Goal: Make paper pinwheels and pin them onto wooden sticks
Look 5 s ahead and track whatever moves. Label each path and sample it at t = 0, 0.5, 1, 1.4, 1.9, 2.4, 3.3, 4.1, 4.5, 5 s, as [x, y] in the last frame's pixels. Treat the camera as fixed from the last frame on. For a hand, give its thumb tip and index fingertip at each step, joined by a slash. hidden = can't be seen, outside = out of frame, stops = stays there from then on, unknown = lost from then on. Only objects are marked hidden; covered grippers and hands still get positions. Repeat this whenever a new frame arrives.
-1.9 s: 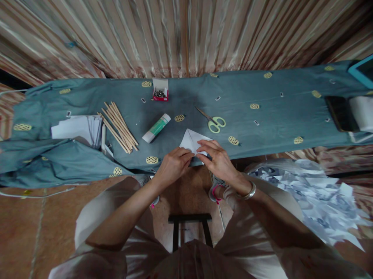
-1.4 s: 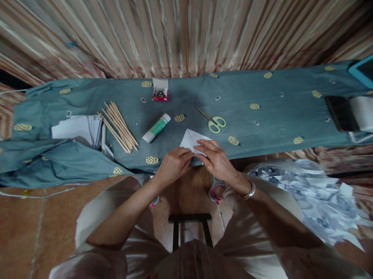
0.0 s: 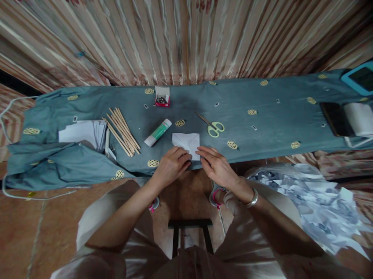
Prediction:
left hand: [190, 163]/[191, 159] [191, 160]/[192, 158] [190, 165]/[191, 163] [189, 164]/[192, 160] [189, 163]/[192, 160] [189, 162]/[193, 159] [188, 163]/[191, 160] [176, 153]/[182, 152] [187, 163]/[188, 161] [187, 165]/[188, 163]
right hand: [203, 159]/[193, 154] [202, 161]/[193, 154] [196, 160]/[194, 162] [193, 154]/[192, 157] [194, 156]/[193, 158] [195, 157]/[193, 158] [192, 160]/[182, 154] [203, 155]/[193, 150] [204, 158]/[192, 152] [195, 157]/[194, 160]

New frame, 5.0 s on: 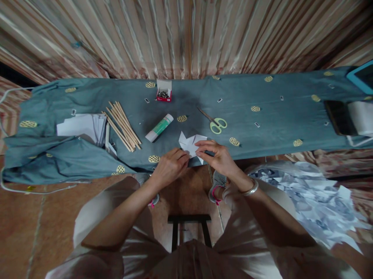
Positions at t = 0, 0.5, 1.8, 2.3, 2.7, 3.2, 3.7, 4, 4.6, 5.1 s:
left hand: [188, 161]/[190, 159] [189, 161]/[193, 157] [190, 160]/[194, 156] [189, 161]/[193, 157] [183, 153]/[187, 152] [190, 159]/[192, 156] stops
right hand: [197, 153]/[196, 155] [194, 150]/[192, 149] [197, 153]/[189, 150] [196, 155]/[184, 149] [209, 148]/[197, 138] [206, 150]/[196, 146] [197, 154]/[195, 155] stops

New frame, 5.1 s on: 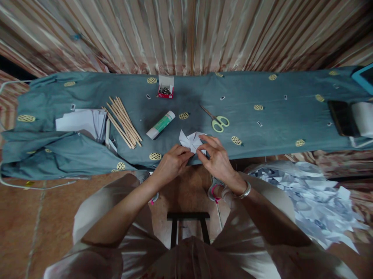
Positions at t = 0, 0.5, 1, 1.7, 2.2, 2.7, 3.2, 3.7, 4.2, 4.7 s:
white paper pinwheel: [191, 143] [191, 143] [190, 142] [189, 141] [189, 140] [193, 142] [191, 141] [183, 141] [169, 139] [159, 133]
left hand: [190, 158]/[195, 155] [190, 158]/[195, 154] [190, 158]/[196, 155] [189, 158]/[195, 155] [188, 158]/[195, 155] [189, 158]/[195, 155] [187, 154]/[189, 144] [183, 142]/[182, 139] [171, 139]/[170, 138] [161, 132]/[159, 131]
right hand: [199, 150]/[197, 153] [198, 151]/[195, 151] [200, 153]/[189, 147] [199, 154]/[187, 147] [196, 152]/[185, 146] [201, 145]/[197, 131] [198, 142]/[199, 127] [190, 137]/[195, 119] [176, 138]/[181, 119] [183, 124]/[180, 120]

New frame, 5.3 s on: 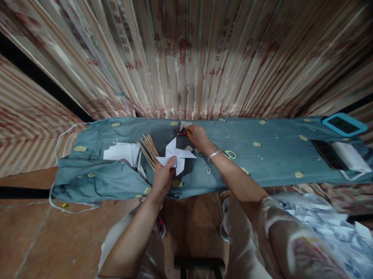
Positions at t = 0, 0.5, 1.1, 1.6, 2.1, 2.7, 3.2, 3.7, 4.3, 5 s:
white paper pinwheel: [175, 156] [178, 157] [181, 155] [193, 158] [201, 162] [186, 152] [176, 151] [177, 153] [200, 163] [203, 163]
metal thumbtack: hidden hidden hidden [210, 139] [228, 168] [211, 169] hidden hidden [205, 166] [207, 165]
left hand: [179, 156]/[174, 156] [181, 157]/[176, 156] [184, 155]/[179, 153] [197, 160]/[191, 157] [207, 164]/[200, 162] [191, 154]/[186, 152] [182, 152]/[176, 150] [182, 154]/[177, 152] [205, 166]/[200, 162] [209, 166]/[203, 162]

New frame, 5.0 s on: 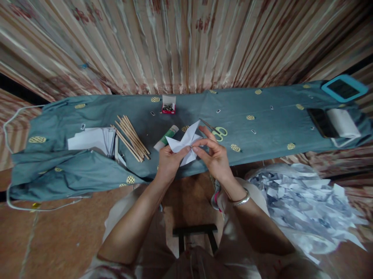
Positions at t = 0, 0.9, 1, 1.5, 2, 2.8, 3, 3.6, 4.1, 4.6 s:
left hand: [193, 148]/[187, 144] [196, 149]/[191, 146] [196, 148]/[191, 146] [197, 151]/[192, 150] [195, 150]/[191, 146] [194, 151]/[189, 149] [195, 154]/[190, 150] [139, 137]/[135, 131] [135, 138]/[130, 130] [135, 140]/[132, 132]

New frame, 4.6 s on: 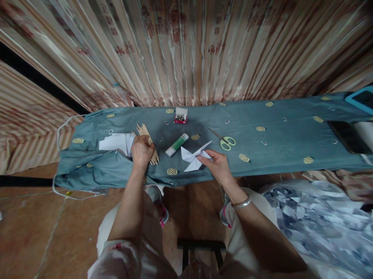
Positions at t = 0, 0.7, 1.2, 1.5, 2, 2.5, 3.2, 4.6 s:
white paper pinwheel: [195, 157] [196, 157] [195, 157] [197, 156] [207, 160] [206, 179] [198, 170] [197, 168]
wooden stick: hidden hidden hidden [147, 141] [167, 142] [192, 182] stops
left hand: [151, 144]/[149, 138] [156, 143]/[152, 141] [157, 142]/[153, 140] [154, 141]/[154, 143] [171, 152]/[167, 151] [193, 183]/[194, 188] [193, 184]/[194, 192] [193, 184]/[196, 194]
right hand: [197, 157]/[198, 158] [198, 157]/[198, 158] [197, 158]/[197, 157] [199, 157]/[199, 158] [210, 160]/[210, 156] [213, 180]/[208, 180] [205, 169]/[199, 168] [205, 169]/[200, 166]

